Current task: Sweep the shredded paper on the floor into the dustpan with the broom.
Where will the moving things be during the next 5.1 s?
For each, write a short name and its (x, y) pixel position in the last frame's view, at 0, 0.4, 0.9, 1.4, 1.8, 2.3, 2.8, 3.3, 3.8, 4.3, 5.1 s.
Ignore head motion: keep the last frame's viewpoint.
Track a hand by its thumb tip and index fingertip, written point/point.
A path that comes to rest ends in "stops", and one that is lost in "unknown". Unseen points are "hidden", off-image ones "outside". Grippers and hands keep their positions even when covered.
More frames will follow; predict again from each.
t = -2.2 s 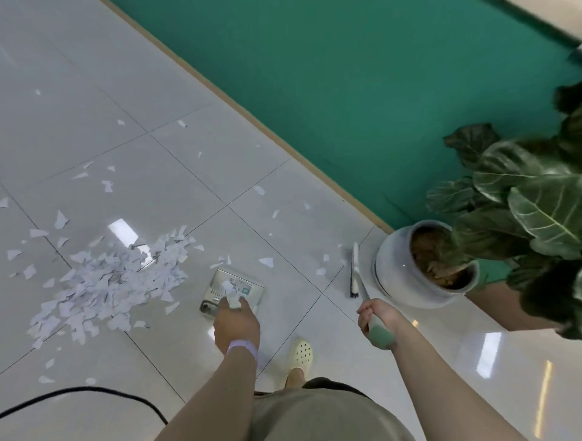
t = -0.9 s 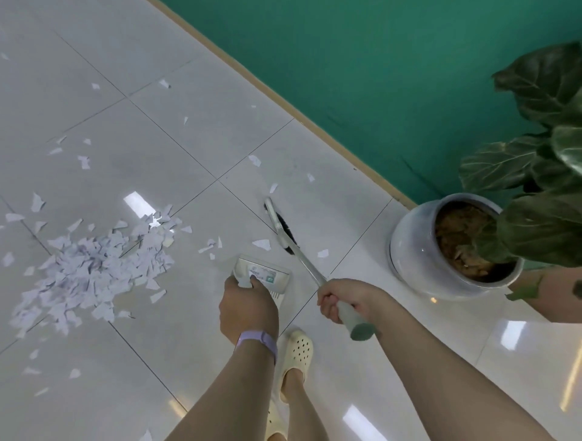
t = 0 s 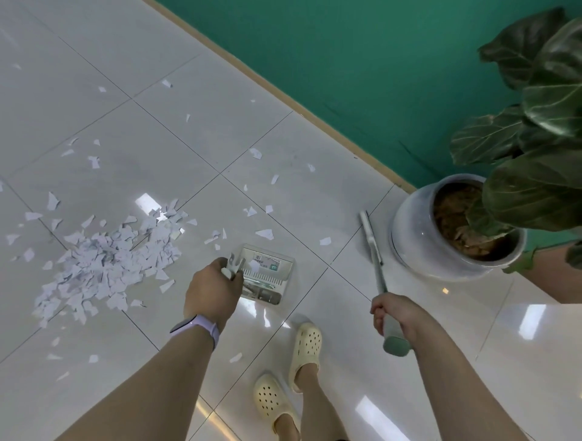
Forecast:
broom with green-tipped handle: (378, 273) (300, 264) (290, 213) (352, 188) (378, 129) (373, 97) (291, 98) (290, 56) (338, 42) (230, 58) outside
long-handled dustpan: (262, 275) (261, 266) (267, 255) (258, 259) (255, 194) (266, 149) (262, 119) (237, 126) (234, 87) (186, 84) (157, 50)
left hand: (238, 270)/(234, 270) (236, 264)/(231, 270) (237, 265)/(223, 272) (240, 254)/(228, 259) (238, 194)/(224, 200) (252, 154)/(246, 170) (260, 143)/(259, 151) (241, 146)/(243, 152) (231, 108)/(220, 126) (169, 109)/(170, 126) (156, 67)/(154, 84)
right hand: (376, 315)/(379, 307) (296, 321)/(292, 315) (344, 270)/(346, 258) (391, 233)/(406, 218) (384, 161)/(400, 149) (373, 123)/(372, 126) (316, 123)/(311, 123) (333, 69)/(332, 66) (367, 61)/(367, 53) (250, 84)/(245, 84) (250, 13)/(249, 4)

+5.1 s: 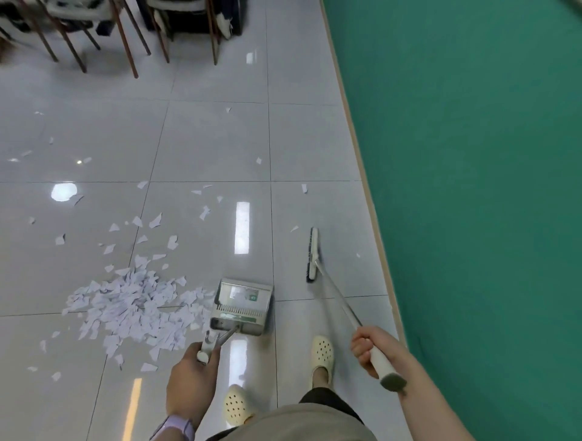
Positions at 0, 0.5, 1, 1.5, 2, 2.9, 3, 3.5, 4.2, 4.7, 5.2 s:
broom with green-tipped handle: (338, 295) (421, 273) (368, 249) (380, 228) (349, 222) (287, 172) (306, 159) (327, 143) (257, 203) (299, 355) (237, 248)
long-handled dustpan: (242, 307) (317, 270) (317, 258) (290, 249) (276, 227) (233, 215) (239, 207) (272, 180) (270, 254) (346, 370) (323, 359)
pile of shredded white paper: (138, 309) (138, 309) (138, 309) (138, 309) (138, 309) (138, 309) (138, 309) (138, 309) (138, 309) (138, 309) (172, 274)
left hand: (216, 343)/(208, 345) (285, 293)/(278, 304) (296, 287)/(289, 296) (277, 278)/(279, 290) (253, 251)/(249, 260) (234, 232)/(227, 242) (238, 225)/(232, 236) (269, 204)/(268, 214) (291, 287)/(300, 290) (374, 399)/(384, 393) (357, 367)/(367, 353)
right hand: (352, 344)/(357, 339) (422, 305)/(420, 300) (394, 279)/(391, 277) (404, 261)/(405, 256) (348, 251)/(345, 249) (311, 195)/(314, 188) (327, 185)/(329, 179) (344, 160)/(343, 151) (284, 202)/(289, 194) (312, 329)/(302, 322) (253, 223)/(248, 218)

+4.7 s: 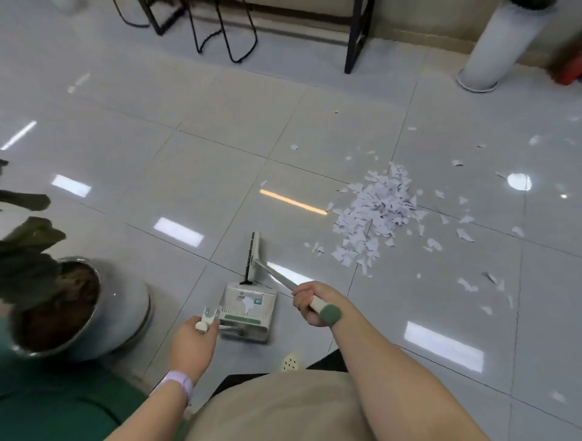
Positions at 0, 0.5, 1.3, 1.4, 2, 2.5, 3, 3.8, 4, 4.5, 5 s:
broom with green-tipped handle: (278, 275) (401, 264) (381, 280) (377, 286) (454, 224) (329, 186) (377, 155) (233, 98) (253, 96) (303, 58) (238, 43)
long-handled dustpan: (246, 313) (265, 298) (302, 277) (298, 284) (324, 252) (272, 195) (244, 173) (223, 129) (220, 118) (239, 89) (221, 67)
pile of shredded white paper: (375, 213) (390, 197) (425, 187) (425, 187) (430, 172) (380, 155) (382, 128) (432, 205) stops
left hand: (215, 322)/(211, 335) (242, 324)/(246, 342) (278, 319)/(275, 336) (281, 321)/(277, 333) (287, 282)/(285, 297) (232, 211)/(230, 224) (213, 179)/(209, 189) (194, 144)/(190, 151) (201, 133)/(199, 139) (206, 102)/(205, 112) (189, 73)/(185, 79)
right hand: (292, 299)/(302, 294) (427, 291)/(436, 288) (416, 304)/(420, 299) (414, 311)/(418, 304) (470, 274)/(473, 266) (350, 210)/(357, 204) (366, 185)/(369, 178) (243, 113)/(248, 109) (261, 104)/(265, 105) (277, 72)/(277, 70) (238, 57)/(238, 54)

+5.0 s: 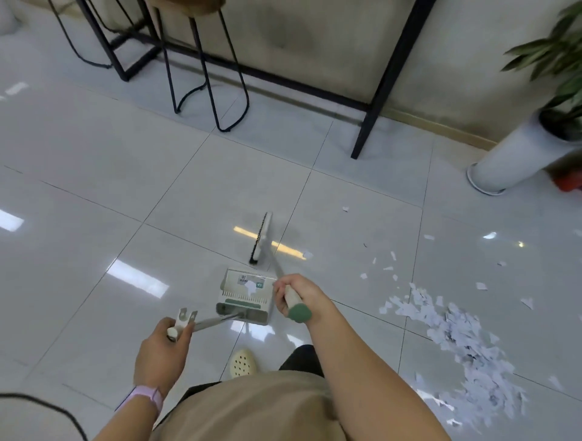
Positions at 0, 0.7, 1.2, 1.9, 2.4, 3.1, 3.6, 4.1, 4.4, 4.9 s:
broom with green-tipped handle: (275, 261) (400, 271) (412, 203) (384, 165) (422, 169) (440, 146) (524, 196) (551, 194) (526, 143) (532, 122)
long-handled dustpan: (246, 296) (263, 253) (335, 202) (315, 144) (323, 123) (378, 133) (461, 146) (492, 129) (490, 116) (496, 102)
pile of shredded white paper: (466, 355) (466, 355) (466, 355) (466, 355) (463, 199) (487, 336) (487, 336) (492, 341) (468, 380) (468, 380)
left hand: (191, 322)/(184, 336) (233, 255)/(222, 265) (295, 205)/(286, 215) (285, 135)/(278, 138) (292, 110)/(283, 115) (353, 116)/(344, 117) (440, 122)/(425, 126) (469, 107)/(458, 108) (475, 100)/(465, 98) (483, 91)/(473, 89)
right hand: (276, 291)/(277, 284) (397, 295)/(402, 293) (391, 217)/(394, 217) (384, 179)/(390, 177) (402, 172)/(408, 172) (435, 157)/(436, 158) (515, 209)/(526, 203) (526, 193)/(535, 191) (512, 149)/(517, 151) (521, 129)/(524, 131)

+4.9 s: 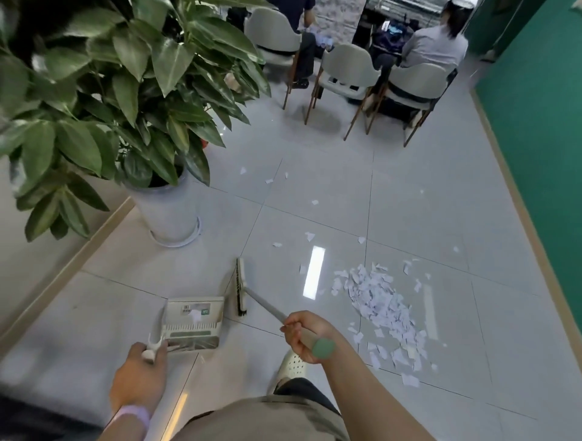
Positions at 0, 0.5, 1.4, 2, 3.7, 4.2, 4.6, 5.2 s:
broom with green-tipped handle: (267, 306) (313, 265) (310, 203) (299, 198) (273, 94) (297, 107) (318, 117) (349, 134)
long-handled dustpan: (192, 324) (232, 277) (262, 209) (226, 186) (254, 112) (266, 116) (275, 119) (289, 123)
left hand: (163, 345)/(152, 361) (211, 296)/(205, 308) (246, 218)/(237, 222) (216, 189)/(209, 191) (240, 111)/(236, 122) unknown
right hand: (282, 328)/(288, 327) (325, 280)/(330, 279) (316, 225)/(324, 228) (307, 213)/(313, 210) (277, 100)/(280, 103) unknown

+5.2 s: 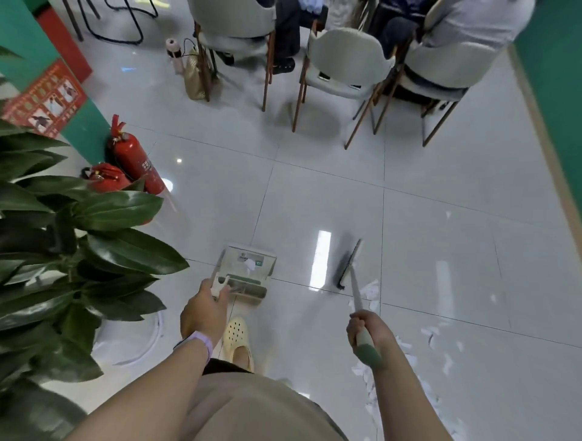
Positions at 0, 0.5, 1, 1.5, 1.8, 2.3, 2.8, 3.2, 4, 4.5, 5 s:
broom with green-tipped handle: (356, 291) (304, 307) (302, 359) (348, 368) (360, 340) (383, 299) (497, 379) (480, 273) (507, 187) (527, 143) (576, 165)
long-handled dustpan: (245, 272) (227, 311) (211, 320) (253, 323) (271, 313) (323, 284) (393, 269) (414, 222) (444, 157) (493, 131) (513, 117)
pile of shredded white paper: (411, 386) (411, 386) (411, 386) (411, 386) (411, 386) (411, 386) (486, 392) (437, 425) stops
left hand: (225, 285)/(214, 285) (206, 330)/(192, 330) (201, 339)/(189, 337) (230, 327)/(222, 331) (251, 315)/(243, 321) (307, 292)/(297, 295) (369, 260)/(356, 264) (392, 198)/(380, 201) (431, 145)/(420, 148) (475, 121)/(464, 122) (507, 108)/(498, 109)
right hand: (349, 318)/(361, 320) (316, 337)/(324, 331) (318, 399)/(327, 395) (335, 405)/(342, 405) (356, 371)/(364, 376) (393, 326)/(395, 328) (479, 406)/(493, 411) (485, 293)/(472, 306) (500, 201)/(504, 205) (526, 152)/(524, 156) (561, 168)/(568, 165)

